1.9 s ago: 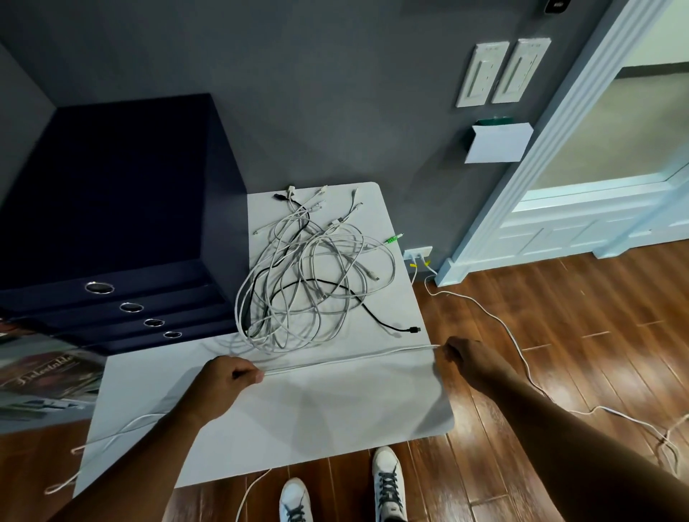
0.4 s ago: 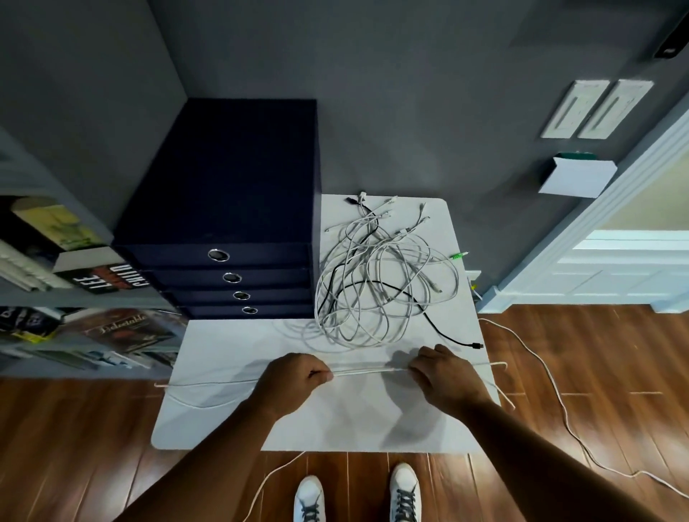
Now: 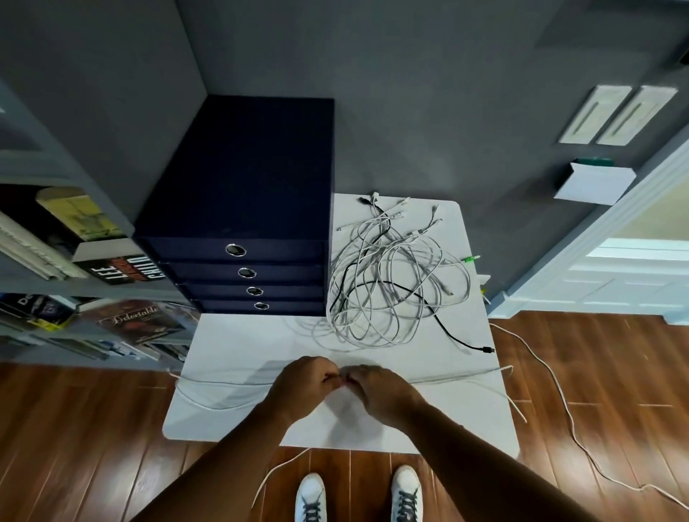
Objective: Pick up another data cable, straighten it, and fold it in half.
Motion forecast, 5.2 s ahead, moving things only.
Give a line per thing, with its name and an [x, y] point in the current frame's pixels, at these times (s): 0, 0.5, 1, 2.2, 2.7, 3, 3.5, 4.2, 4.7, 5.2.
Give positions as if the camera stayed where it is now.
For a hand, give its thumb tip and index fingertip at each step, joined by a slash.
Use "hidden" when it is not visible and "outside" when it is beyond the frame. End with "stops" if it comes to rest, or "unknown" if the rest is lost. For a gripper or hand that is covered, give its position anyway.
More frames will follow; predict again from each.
white data cable: [342, 378] [341, 369] [320, 371] [346, 372] [307, 351] [319, 358] [341, 372] [360, 369] [368, 382] [397, 370]
white data cable: hidden hidden hidden hidden hidden hidden hidden [375, 274] [369, 237] [382, 288]
left hand: [346, 374]/[341, 371] [330, 361]/[342, 380] [292, 358]/[305, 361] [229, 331]/[242, 335] [265, 330]/[282, 331] [277, 328]/[292, 325] [283, 323]/[298, 330] [278, 303]/[292, 318] [323, 293]/[335, 312] [367, 255]/[385, 266]
right hand: [347, 382]/[340, 372] [348, 371]/[346, 377] [333, 374]/[325, 370] [383, 388]/[384, 376] [317, 355]/[309, 360] [327, 360]/[351, 379] [360, 374]/[355, 377] [373, 273]/[377, 289] [364, 236]/[367, 250] [392, 299]/[400, 321]

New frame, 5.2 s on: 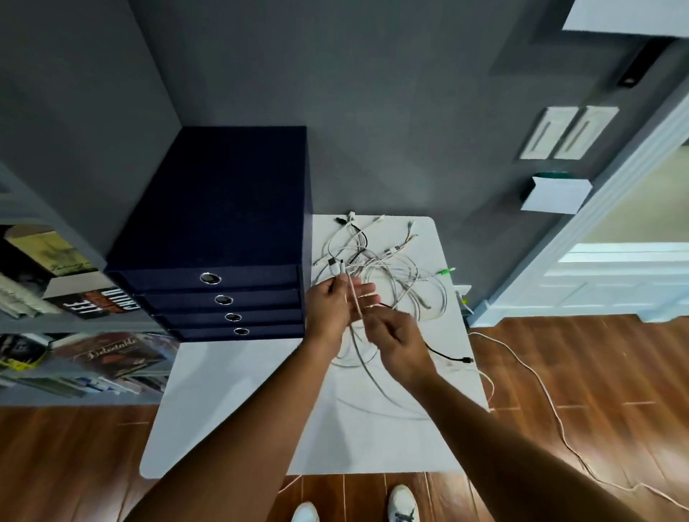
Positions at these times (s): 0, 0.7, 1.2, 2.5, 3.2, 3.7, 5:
white data cable: [377, 387] [391, 364] [384, 380] [378, 390] [395, 369] [397, 366] [398, 344]
white data cable: [357, 307] [407, 323] [384, 267] [380, 270] [398, 259] [435, 276] [388, 329]
left hand: [342, 275]/[361, 285] [338, 264]/[355, 273] [337, 275]/[352, 286] [367, 280]/[381, 292] [344, 286]/[359, 298] [340, 301]/[354, 308] [357, 273]/[372, 284]
right hand: [367, 318]/[375, 339] [428, 329]/[427, 350] [397, 274]/[388, 278] [390, 273]/[388, 268] [413, 236]/[412, 241] [423, 201]/[410, 191] [388, 316]/[383, 328]

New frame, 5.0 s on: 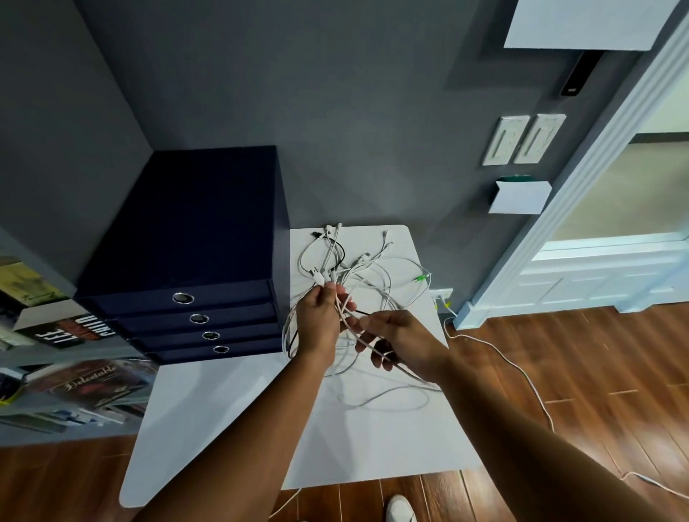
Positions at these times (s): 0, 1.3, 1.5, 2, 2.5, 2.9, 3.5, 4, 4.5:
white data cable: [371, 350] [371, 419] [372, 416] [350, 336] [356, 341] [366, 347] [375, 313] [382, 306] [359, 339]
white data cable: [361, 336] [415, 366] [394, 355] [350, 336] [356, 341] [366, 347] [375, 313] [382, 306] [359, 339]
left hand: [328, 283]/[344, 293] [316, 279]/[328, 297] [326, 275]/[339, 292] [316, 281]/[332, 290] [331, 281]/[347, 293] [334, 263]/[346, 279] [328, 232]/[343, 245] [308, 249]/[321, 261] [291, 254]/[308, 272]
right hand: [360, 322]/[356, 335] [495, 320]/[493, 322] [401, 301]/[395, 307] [349, 335]/[344, 342] [347, 323]/[351, 353] [368, 346]/[376, 369] [385, 317]/[406, 344] [420, 307]/[442, 321] [396, 365]/[391, 372]

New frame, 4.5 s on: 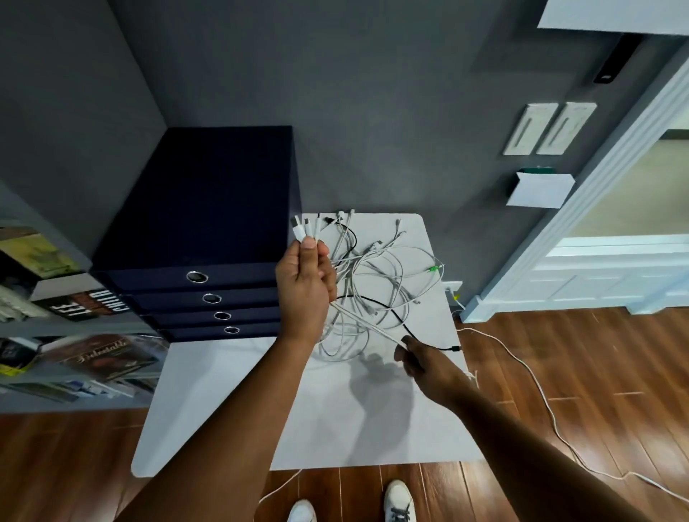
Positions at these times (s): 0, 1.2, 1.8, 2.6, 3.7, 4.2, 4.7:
white data cable: [371, 326] [275, 389] [299, 382] [319, 382] [369, 388] [350, 380] [340, 381]
white data cable: [371, 326] [275, 389] [299, 382] [319, 382] [369, 388] [350, 380] [340, 381]
left hand: [308, 237]/[325, 256] [142, 391]/[133, 405] [294, 369]/[300, 366] [264, 373]/[260, 386] [364, 387]/[359, 391] [322, 383]/[313, 392] [294, 387]/[289, 398]
right hand: [406, 354]/[401, 361] [294, 387]/[299, 391] [294, 380]/[296, 374] [376, 378]/[378, 379] [378, 385]/[372, 383] [420, 375]/[420, 377] [434, 371]/[428, 372]

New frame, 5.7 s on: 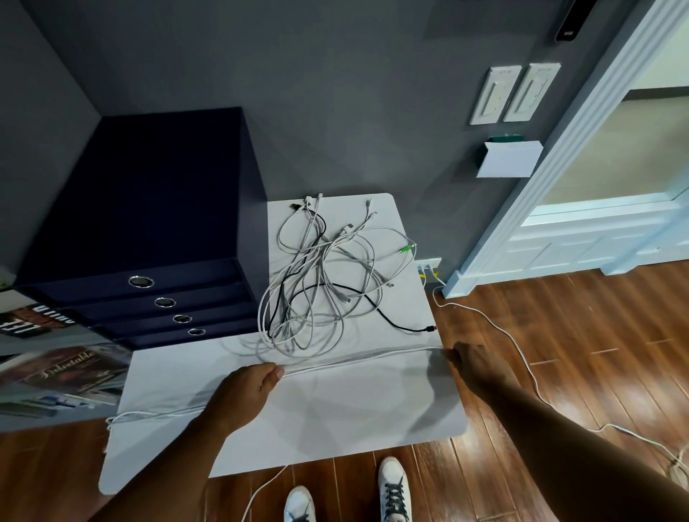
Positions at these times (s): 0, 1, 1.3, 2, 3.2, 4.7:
white data cable: [323, 366] [319, 374] [318, 378] [304, 376] [290, 370] [309, 366]
white data cable: [323, 366] [319, 374] [318, 378] [304, 376] [290, 370] [309, 366]
left hand: [279, 368]/[277, 367] [303, 370]/[301, 382] [304, 373]/[293, 386] [278, 364]/[296, 383] [203, 368]/[214, 371] [205, 356]/[212, 343]
right hand: [447, 349]/[453, 361] [363, 366]/[367, 365] [349, 372]/[344, 360] [321, 376]/[331, 376] [335, 370]/[339, 369] [365, 365]/[361, 359]

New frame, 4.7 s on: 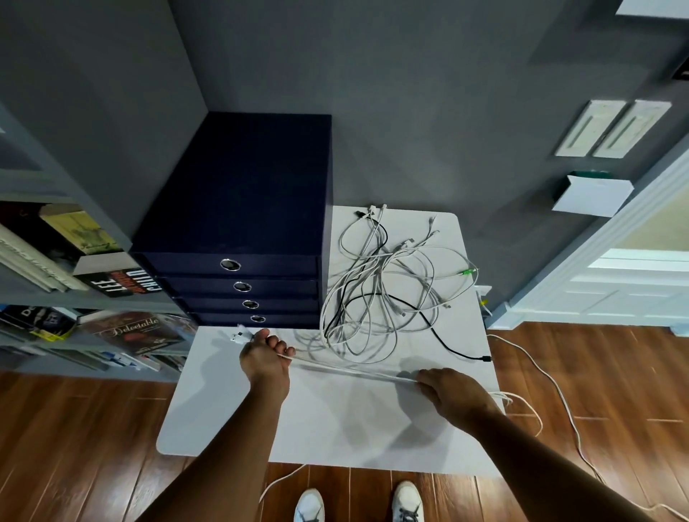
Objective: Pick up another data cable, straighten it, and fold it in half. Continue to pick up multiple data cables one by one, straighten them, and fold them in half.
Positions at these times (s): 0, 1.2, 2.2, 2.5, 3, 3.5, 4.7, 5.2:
white data cable: [361, 372] [392, 386] [386, 384] [386, 384] [396, 386] [403, 384] [437, 341] [406, 311]
white data cable: [361, 372] [392, 386] [386, 384] [386, 384] [396, 386] [403, 384] [437, 341] [406, 311]
white data cable: hidden [378, 238] [378, 239] [374, 236] [375, 200] [391, 118] [380, 260] [381, 249]
black data cable: [388, 297] [388, 297] [388, 297] [388, 297] [362, 282] [353, 270] [402, 358] [402, 358]
left hand: [265, 343]/[274, 332] [282, 324]/[294, 336] [283, 323]/[295, 335] [283, 324]/[295, 335] [282, 327]/[294, 341] [303, 313]/[313, 337] [373, 224]/[387, 246] [357, 205]/[373, 231]
right hand: [416, 382]/[411, 376] [383, 245]/[381, 246] [385, 243]/[387, 240] [368, 234]/[380, 239] [380, 191]/[376, 190] [404, 109]/[403, 101] [389, 280]/[386, 267] [427, 317]/[412, 317]

